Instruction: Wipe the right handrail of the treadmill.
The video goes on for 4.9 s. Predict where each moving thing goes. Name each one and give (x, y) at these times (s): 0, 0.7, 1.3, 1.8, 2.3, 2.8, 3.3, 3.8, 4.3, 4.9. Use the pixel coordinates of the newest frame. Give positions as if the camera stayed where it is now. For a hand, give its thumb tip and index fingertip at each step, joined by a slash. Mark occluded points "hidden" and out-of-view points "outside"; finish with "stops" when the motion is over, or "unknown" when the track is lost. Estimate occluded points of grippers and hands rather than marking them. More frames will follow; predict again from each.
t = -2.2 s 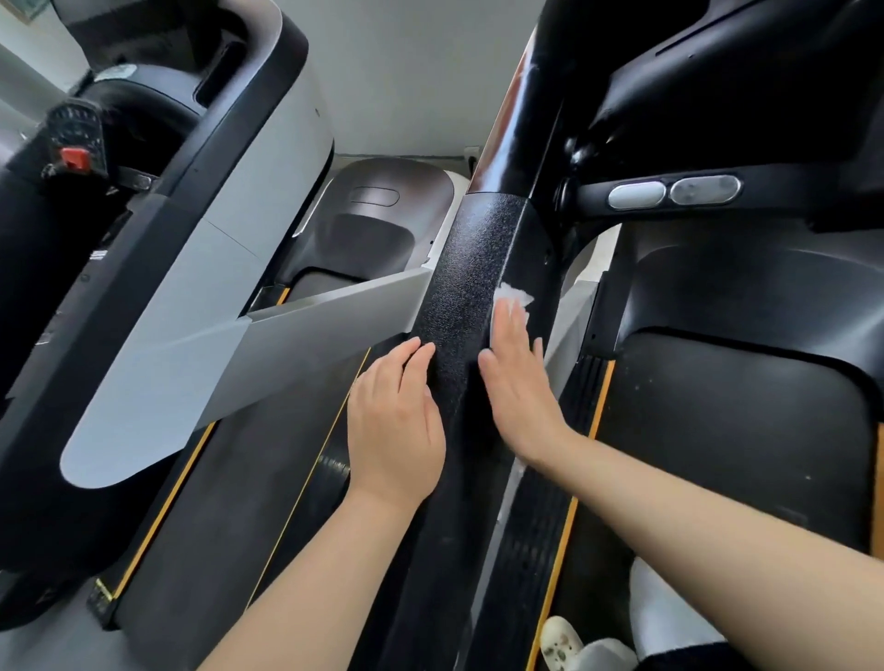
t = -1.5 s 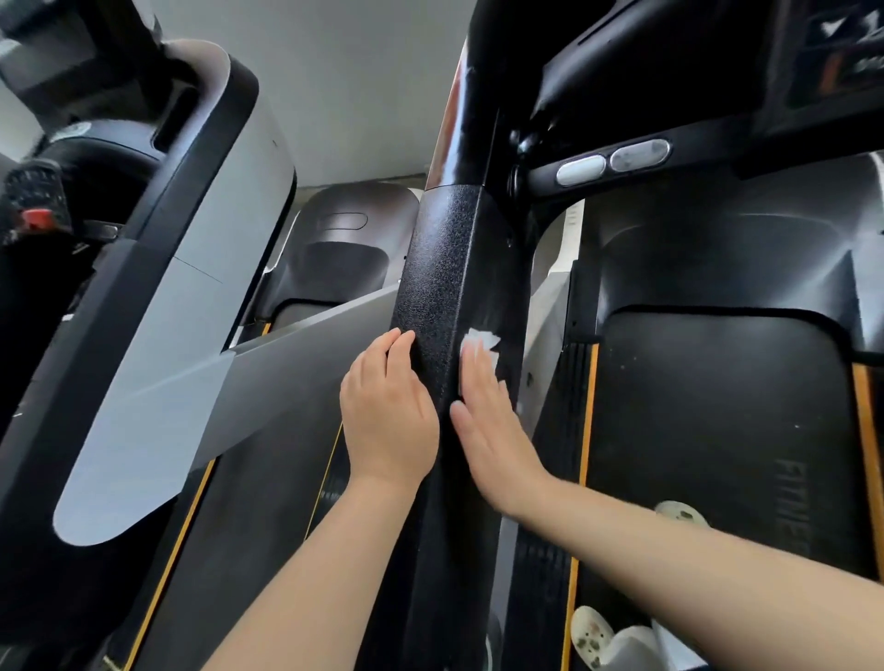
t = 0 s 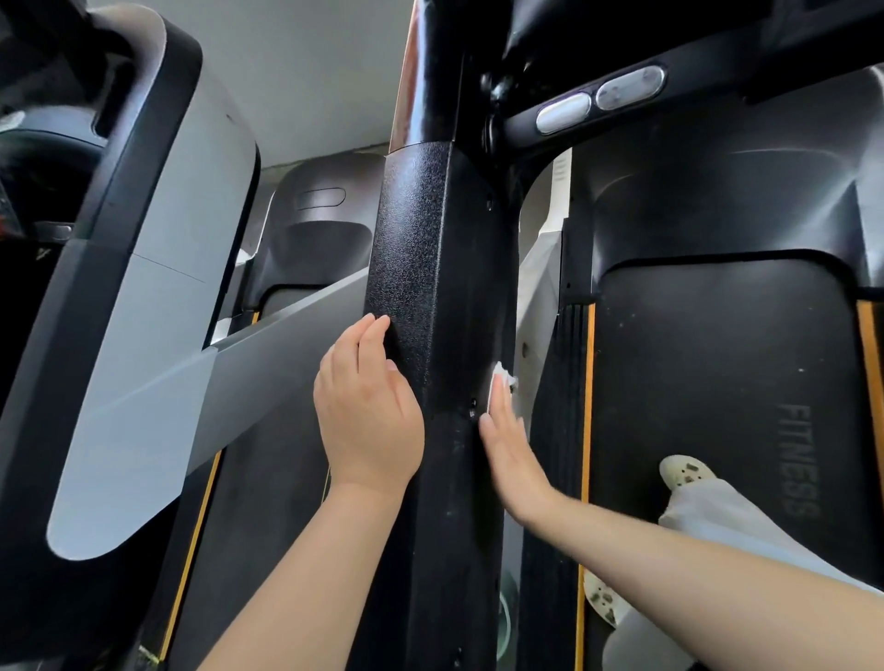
white wet wipe: (503, 378) (516, 307) (515, 361) (514, 376) (510, 361) (474, 346) (453, 370) (447, 419) (489, 536) (474, 291)
left hand: (379, 363)/(379, 321) (380, 364)/(376, 321) (377, 366)/(376, 321) (378, 364)/(377, 320) (380, 363)/(379, 320) (382, 362)/(380, 316) (366, 500)/(370, 429) (371, 505)/(374, 435) (367, 504)/(374, 436) (399, 379)/(386, 327)
right hand: (482, 411)/(499, 364) (508, 310)/(516, 301) (511, 365)/(513, 358) (516, 378)/(507, 387) (495, 360)/(500, 354) (438, 390)/(465, 328) (415, 423)/(436, 356) (417, 483)/(438, 402) (503, 527)/(470, 510) (503, 273)/(477, 252)

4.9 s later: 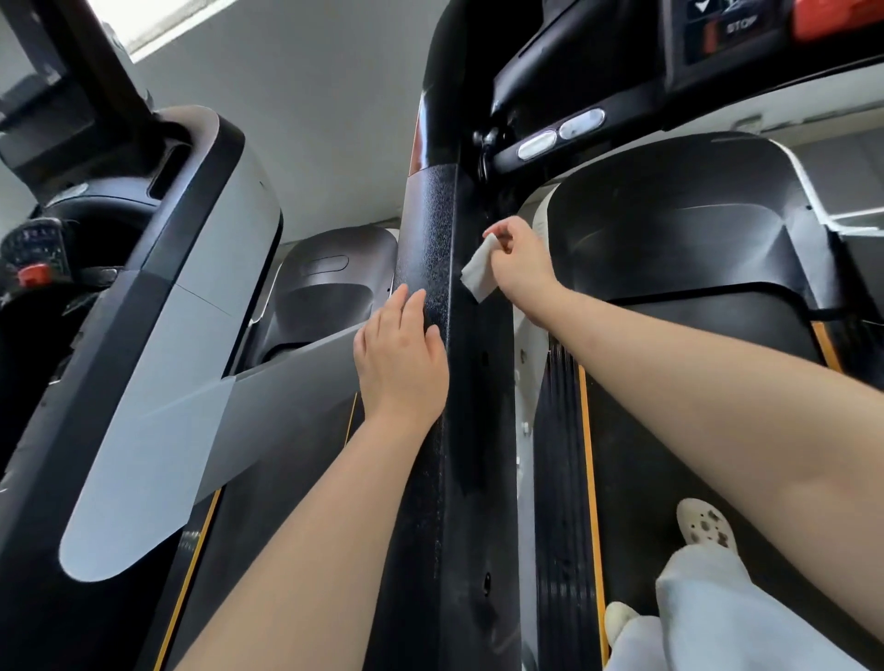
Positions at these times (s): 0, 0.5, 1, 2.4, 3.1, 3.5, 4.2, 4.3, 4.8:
white wet wipe: (479, 268) (478, 235) (488, 256) (482, 337) (477, 275) (472, 465) (440, 383) (462, 369) (484, 378)
left hand: (425, 325)/(413, 287) (438, 314)/(426, 291) (436, 314)/(425, 289) (434, 315)/(423, 287) (430, 312)/(423, 283) (383, 362)/(378, 321) (407, 473)/(398, 426) stops
right hand: (502, 251)/(481, 237) (473, 242)/(466, 239) (492, 272)/(486, 254) (476, 386)/(472, 337) (471, 300)/(472, 262) (470, 547)/(465, 466) (444, 438)/(434, 376) (455, 410)/(458, 357) (473, 411)/(481, 361)

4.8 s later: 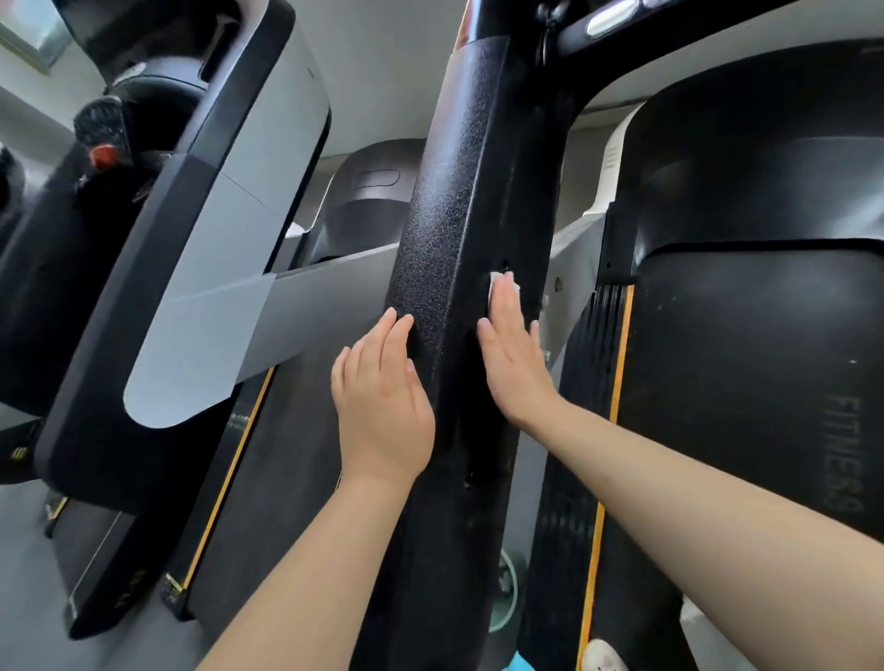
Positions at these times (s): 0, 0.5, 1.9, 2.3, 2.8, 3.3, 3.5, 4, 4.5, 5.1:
white wet wipe: (500, 285) (516, 342) (528, 370) (534, 333) (533, 359) (533, 387) (522, 372) (500, 379) (467, 407) (447, 428)
right hand: (482, 317)/(500, 267) (492, 364)/(514, 324) (521, 374)/(531, 355) (533, 337)/(532, 331) (525, 378)/(533, 359) (524, 389)/(552, 370) (507, 379)/(515, 358) (493, 390)/(519, 351) (450, 468)/(470, 400) (416, 488)/(445, 414)

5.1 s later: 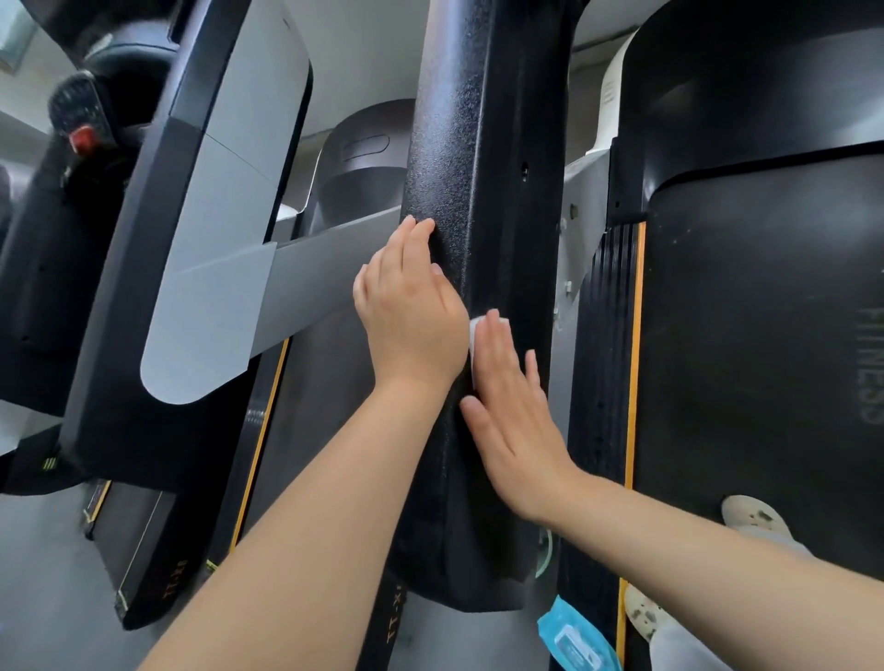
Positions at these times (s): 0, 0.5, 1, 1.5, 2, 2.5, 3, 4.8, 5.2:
white wet wipe: (485, 329) (453, 419) (465, 564) (479, 532) (519, 422) (534, 372) (543, 380) hidden (530, 566)
left hand: (427, 272)/(425, 225) (383, 386)/(390, 338) (388, 427)/(408, 383) (382, 442)/(407, 380) stops
right hand: (459, 392)/(480, 317) (444, 481)/(462, 395) (442, 650)/(462, 546) (453, 607)/(485, 506) (505, 447)/(522, 396) (530, 387)/(540, 359) (543, 385)/(554, 365) unknown

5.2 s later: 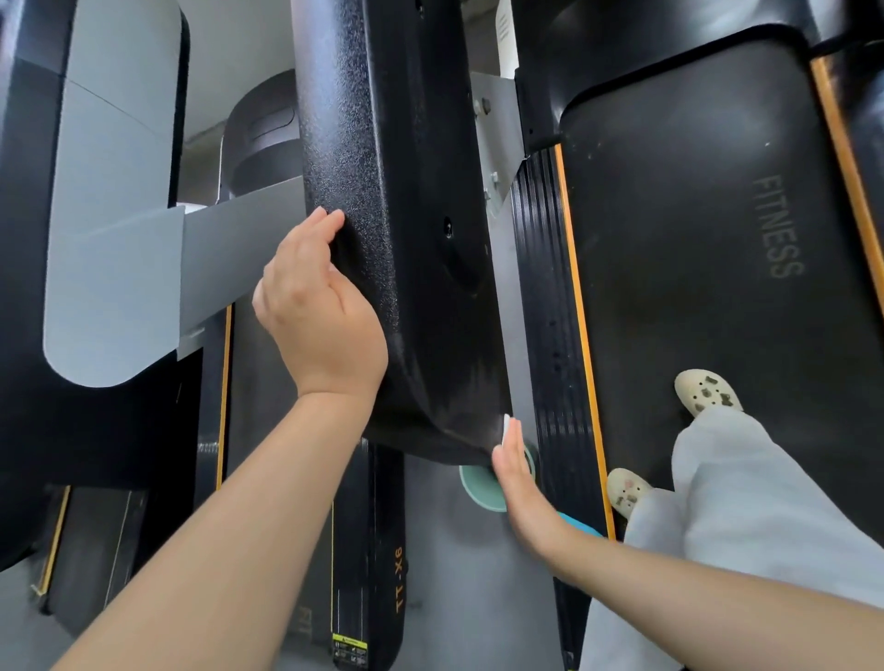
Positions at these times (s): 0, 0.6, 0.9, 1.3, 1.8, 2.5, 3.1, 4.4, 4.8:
white wet wipe: (507, 425) (507, 401) (495, 366) (497, 424) (490, 429) (466, 323) (419, 296) (345, 327) (363, 321)
left hand: (321, 279)/(329, 211) (314, 280)/(328, 213) (312, 279)/(328, 213) (310, 279)/(327, 208) (311, 275)/(332, 206) (312, 278)/(329, 207) (313, 275)/(332, 208) (313, 361)/(316, 309) (305, 325)/(303, 273)
right hand: (489, 437)/(493, 411) (494, 404)/(497, 396) (489, 388)/(472, 363) (480, 467)/(498, 410) (477, 490)/(488, 416) (449, 368)/(454, 312) (411, 356)/(424, 273) (377, 408)/(342, 334) (384, 416)/(348, 353)

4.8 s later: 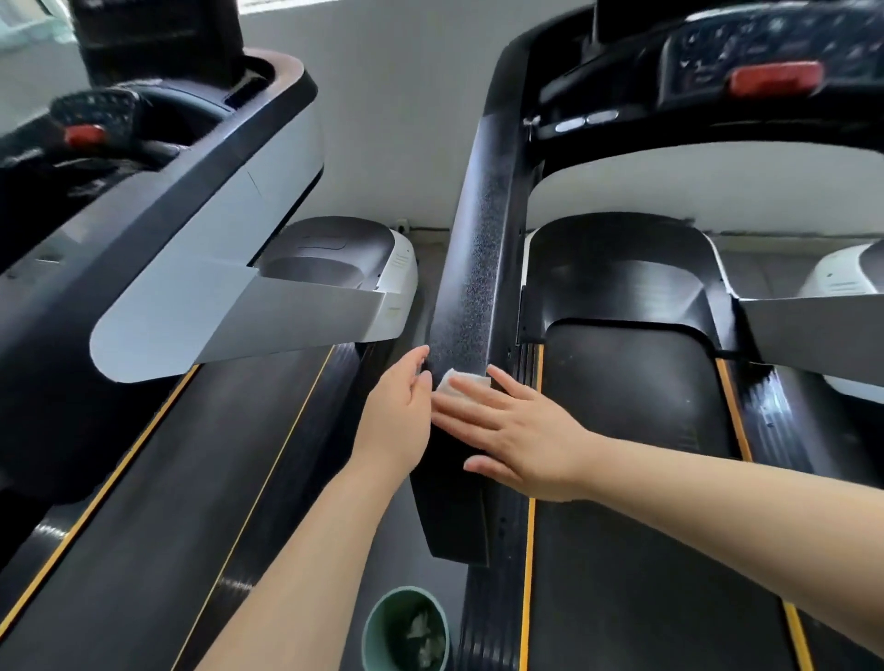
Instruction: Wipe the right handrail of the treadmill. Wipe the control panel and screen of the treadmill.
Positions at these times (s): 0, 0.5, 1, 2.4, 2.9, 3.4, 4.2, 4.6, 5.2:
white wet wipe: (463, 383) (463, 314) (480, 175) hidden hidden (607, 109) (638, 113) (629, 98) (612, 120)
left hand: (420, 373)/(425, 342) (438, 297)/(437, 276) (473, 199)/(464, 191) (511, 147)/(508, 123) (509, 150)/(507, 127) (510, 156)/(504, 131) (629, 105)/(629, 111) (620, 105)/(617, 96) (616, 136)/(605, 124)
right hand: (459, 452)/(433, 404) (461, 372)/(429, 335) (503, 196)/(471, 192) (542, 156)/(532, 122) (551, 166)/(541, 135) (600, 165)/(604, 120) (648, 153)/(629, 136) (678, 100)/(656, 95) (682, 119)/(656, 92)

